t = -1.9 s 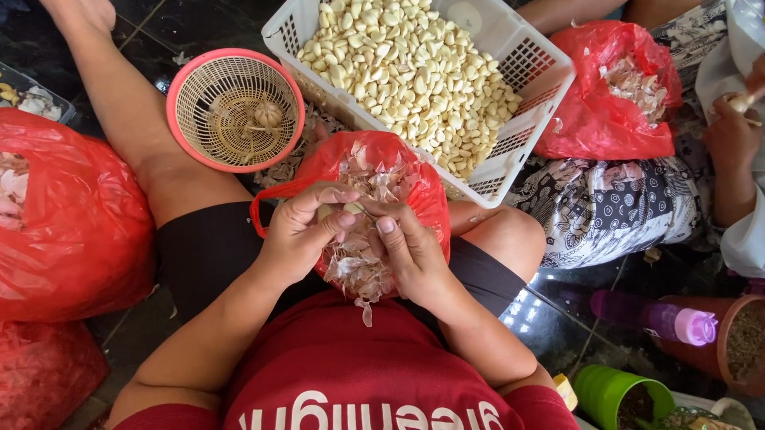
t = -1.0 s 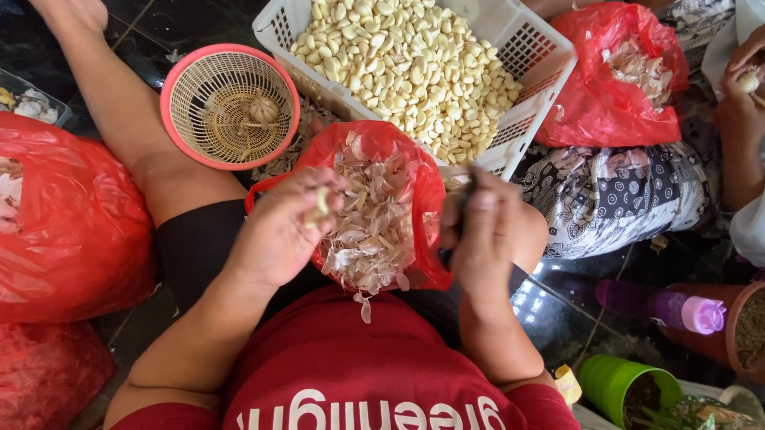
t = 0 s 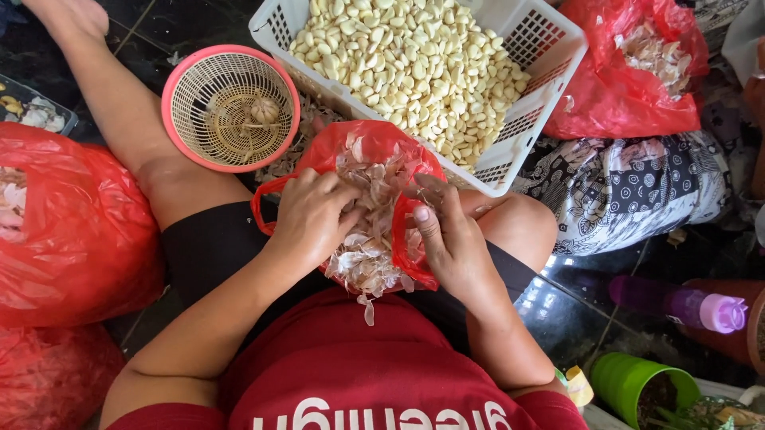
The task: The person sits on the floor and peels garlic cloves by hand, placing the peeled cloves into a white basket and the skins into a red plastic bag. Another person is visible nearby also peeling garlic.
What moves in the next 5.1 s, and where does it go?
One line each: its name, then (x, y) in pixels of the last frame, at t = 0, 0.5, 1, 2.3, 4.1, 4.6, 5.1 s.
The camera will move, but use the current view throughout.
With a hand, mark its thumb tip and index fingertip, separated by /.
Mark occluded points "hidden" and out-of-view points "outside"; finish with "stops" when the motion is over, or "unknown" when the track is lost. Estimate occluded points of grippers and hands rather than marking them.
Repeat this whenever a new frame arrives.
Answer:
small knife with blue handle: hidden hidden hidden (380, 217) hidden (495, 202) (490, 210)
garlic bulb with stalk: (263, 110) (263, 110) (263, 110) (263, 110) (263, 110) (263, 110) (238, 90)
garlic clove: hidden (368, 221) (372, 228) (357, 190) hidden hidden hidden
left hand: (359, 216)/(353, 201) (369, 244)/(363, 229) (372, 249)/(368, 236) (350, 200)/(355, 177) unknown
right hand: (418, 206)/(417, 175) (384, 246)/(373, 205) (392, 231)/(380, 228) (396, 220)/(377, 200) (367, 249)/(388, 176) (482, 212)/(491, 179) (496, 229)/(492, 171)

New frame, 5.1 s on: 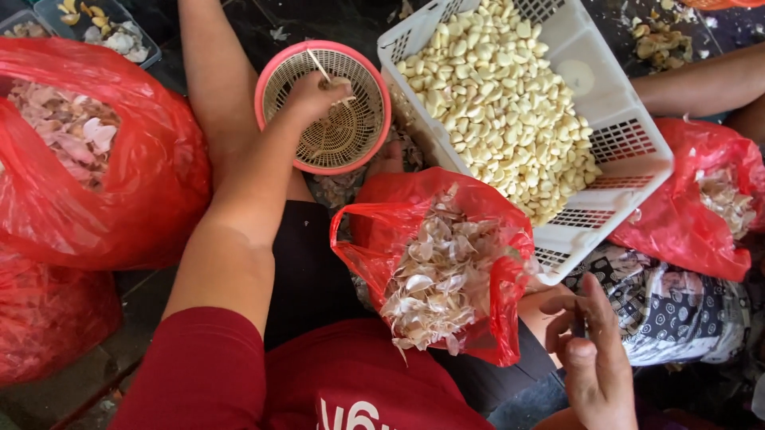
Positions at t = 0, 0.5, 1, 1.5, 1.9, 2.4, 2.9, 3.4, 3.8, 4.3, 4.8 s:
small knife with blue handle: (578, 322) (537, 297) (537, 314) hidden hidden hidden hidden hidden hidden hidden hidden
garlic bulb with stalk: (338, 90) (331, 110) stops
small garlic clove: hidden hidden hidden (435, 321) (445, 337) (454, 332) (467, 319) (452, 315) (450, 320) (451, 329) (444, 308)
left hand: (350, 87)/(338, 88) (309, 120)/(308, 123) (363, 144)/(375, 138) (423, 327)/(428, 309) (432, 335)/(435, 322) (446, 325)/(456, 318) (451, 339)/(465, 310) (444, 337)/(467, 301) (441, 334)/(452, 315) (443, 324)/(461, 327) (435, 325)/(453, 296)
right hand: (582, 347)/(589, 282) (524, 310)/(537, 260) (549, 319)/(542, 271) (481, 371)/(456, 325) (489, 375)/(457, 331) (485, 355)/(457, 326) (501, 324)/(490, 295) (512, 326)/(498, 295) (475, 342)/(459, 306) (479, 341)/(450, 321) (468, 324)/(453, 300)

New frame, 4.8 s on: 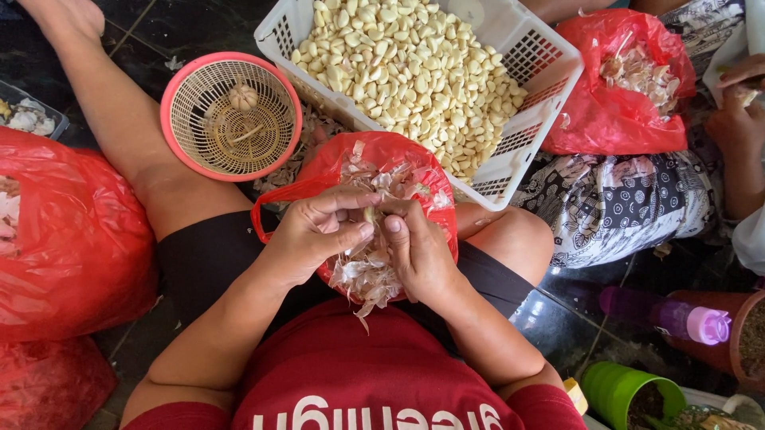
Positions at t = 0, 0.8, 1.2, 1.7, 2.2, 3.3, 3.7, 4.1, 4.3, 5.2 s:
small knife with blue handle: hidden hidden hidden (434, 194) hidden (424, 224) (403, 242) (424, 230) (435, 245) (427, 243)
garlic bulb with stalk: (243, 97) (243, 97) (243, 97) (243, 97) hidden (391, 190) (374, 207) (365, 207) (313, 171) (202, 167)
small garlic clove: (369, 215) (369, 232) (370, 223) (354, 187) hidden hidden hidden hidden hidden hidden
garlic clove: hidden hidden hidden hidden hidden hidden hidden (399, 213) (419, 210) (377, 216)
garlic clove: hidden hidden hidden hidden hidden hidden hidden (391, 234) (414, 228) hidden
left hand: (367, 233)/(376, 203) (364, 236)/(365, 218) (364, 229)/(364, 210) (355, 193)/(350, 174) (240, 85)/(248, 101) (315, 300)/(232, 157) (381, 233)/(380, 198) (352, 174)/(378, 203) (292, 127)/(331, 163) (385, 230)/(380, 178)
right hand: (392, 219)/(378, 208) (385, 242)/(369, 221) (399, 229)/(380, 224) (452, 206)/(433, 192) (423, 227)/(422, 228) (391, 223)/(409, 179) (379, 241)/(389, 201) (410, 225)/(395, 193) (440, 207)/(413, 180) (465, 242)/(433, 199)

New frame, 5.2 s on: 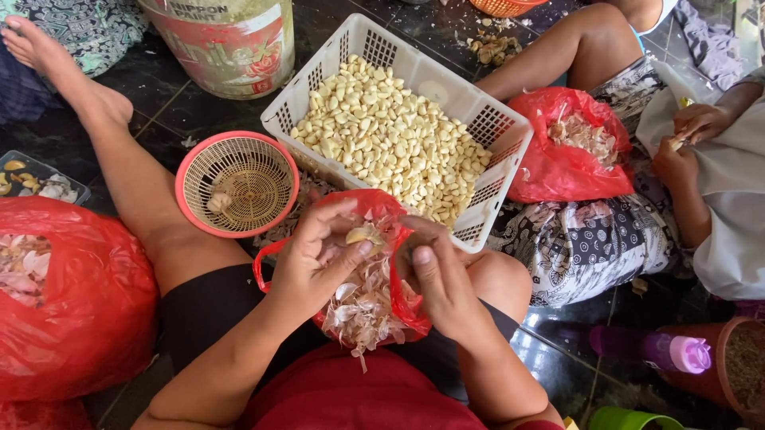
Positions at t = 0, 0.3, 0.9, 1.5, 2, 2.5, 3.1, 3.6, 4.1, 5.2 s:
small knife with blue handle: (402, 261) (399, 260) (416, 250) (385, 263) hidden hidden hidden hidden hidden hidden
garlic clove: (359, 235) (365, 243) (381, 252) (371, 256) (373, 265) (368, 267) (356, 262) (354, 258) (345, 255) (345, 251)
garlic clove: hidden hidden hidden (342, 266) (346, 273) (338, 269) (329, 265) (329, 262) (326, 263) hidden
left hand: (365, 246)/(360, 206) (368, 255)/(368, 235) (369, 268)/(380, 256) (369, 271)/(365, 261) (379, 280)/(366, 263) (357, 270)/(376, 257) (356, 276)/(363, 241) (360, 275)/(358, 245) (355, 271)/(355, 237) (342, 256)/(350, 238)
right hand: (428, 251)/(402, 221) (369, 263)/(380, 236) (374, 255)/(380, 227) (398, 260)/(377, 240) (393, 260)/(376, 252) (394, 263)/(376, 260) (413, 245)/(403, 228) (375, 272)/(362, 248) (374, 265)/(362, 245) (383, 258)/(367, 241)

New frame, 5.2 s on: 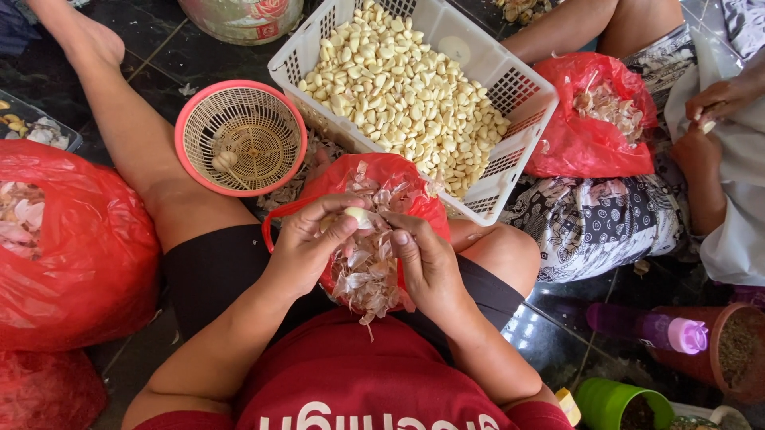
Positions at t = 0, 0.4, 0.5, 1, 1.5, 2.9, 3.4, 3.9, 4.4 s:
small knife with blue handle: hidden hidden hidden (420, 197) hidden (407, 213) (408, 208) (409, 202) hidden
garlic clove: (357, 217) (338, 203) (345, 209) (360, 223) hidden hidden hidden hidden hidden
garlic clove: hidden hidden hidden hidden (358, 124) (390, 216) (387, 221) (392, 225) (381, 219)
left hand: (354, 222)/(363, 203) (333, 204)/(340, 193) (343, 210)/(346, 197) (354, 223)/(367, 210) (365, 133)/(364, 88) (380, 225)/(394, 207) (381, 228)/(396, 204) (380, 233)/(395, 208) (382, 231)/(375, 208)
right hand: (400, 228)/(384, 208) (429, 237)/(410, 224) (402, 245)/(393, 234) (427, 206)/(416, 204) (420, 220)/(401, 224) (423, 206)/(397, 215) (423, 202)/(406, 203) (423, 199)/(407, 200) (406, 243)/(398, 205)

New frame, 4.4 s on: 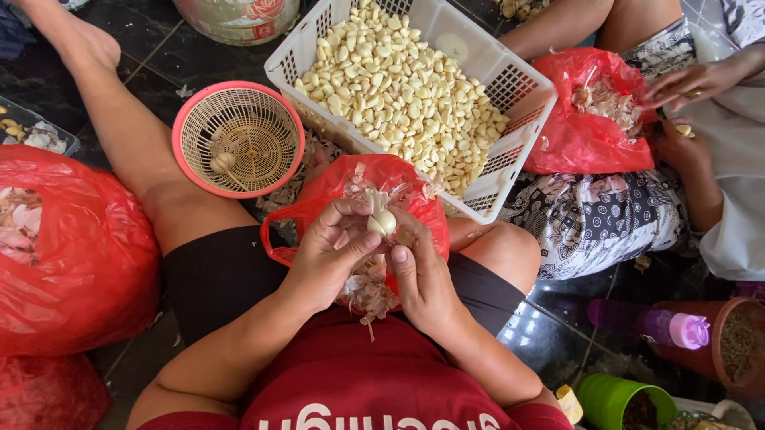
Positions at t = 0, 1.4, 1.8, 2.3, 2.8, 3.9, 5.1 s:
small knife with blue handle: hidden hidden (405, 235) (405, 238) (405, 241) (412, 213) hidden
garlic clove: (379, 223) (380, 222) (339, 147) hidden hidden hidden hidden
garlic clove: hidden (395, 210) (401, 217) (393, 220) (389, 224) (387, 231) (392, 221)
left hand: (380, 235)/(373, 212) (376, 235)/(372, 194) (343, 160)/(345, 124) (379, 220)/(391, 198) (378, 223)/(390, 206) (382, 248)/(393, 216) (389, 242)/(391, 211)
right hand: (404, 247)/(396, 209) (405, 234)/(399, 199) (416, 238)/(401, 209) (416, 253)/(413, 203) (416, 256)/(408, 224) (435, 234)/(419, 208) (414, 249)/(407, 224)

